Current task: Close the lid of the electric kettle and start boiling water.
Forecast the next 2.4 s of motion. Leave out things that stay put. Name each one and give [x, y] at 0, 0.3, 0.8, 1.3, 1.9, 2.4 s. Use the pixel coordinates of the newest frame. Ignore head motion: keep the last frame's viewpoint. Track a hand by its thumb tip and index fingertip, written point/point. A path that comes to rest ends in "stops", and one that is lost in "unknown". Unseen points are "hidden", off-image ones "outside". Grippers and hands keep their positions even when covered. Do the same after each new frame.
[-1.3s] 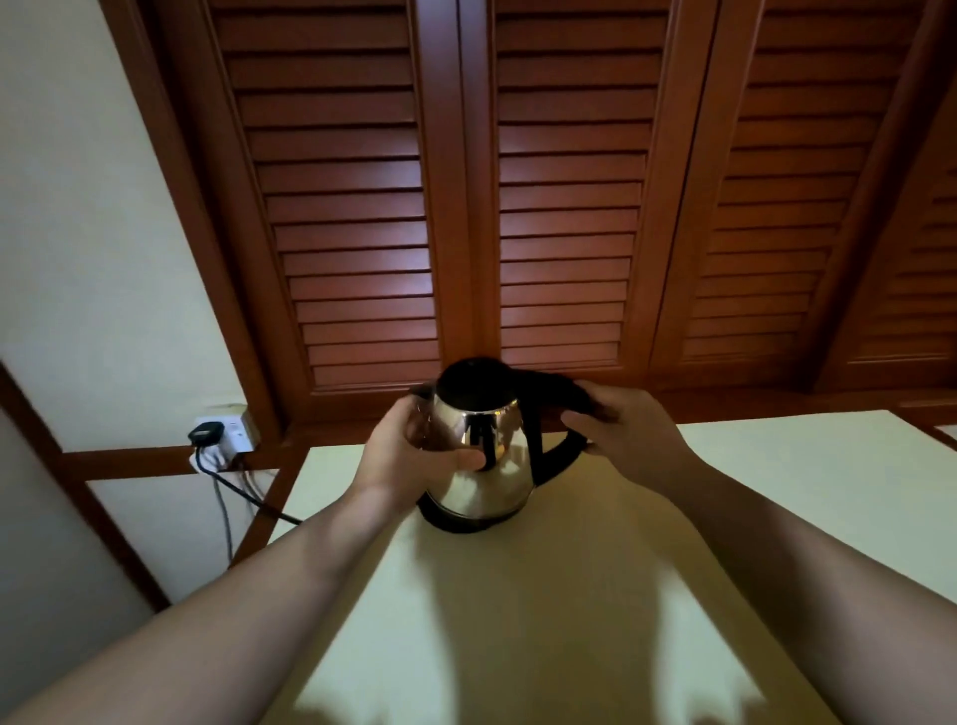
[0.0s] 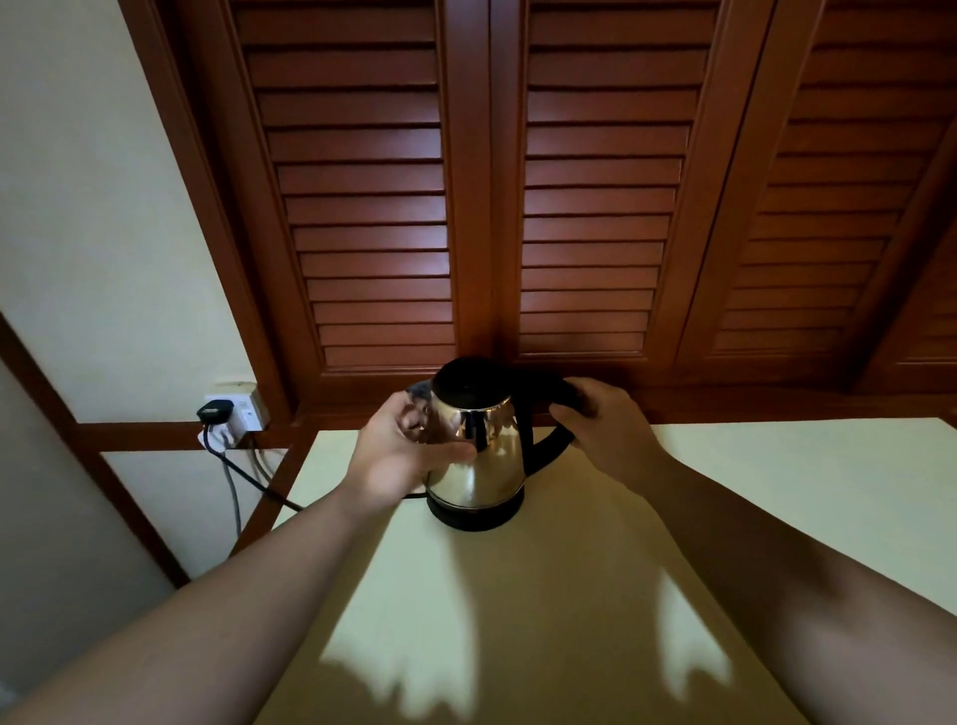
steel electric kettle with black handle and base: [477, 445] [472, 450] [471, 459] [453, 515] stops
left hand: [467, 462]/[438, 419] [458, 466]/[431, 427] [465, 473]/[432, 423] [447, 545]/[408, 468] [438, 546]/[403, 474] [409, 588]/[360, 501]
right hand: [551, 407]/[547, 390] [550, 419]/[546, 399] [554, 421]/[541, 405] [551, 472]/[546, 437] [533, 490]/[530, 426] [553, 569]/[562, 481]

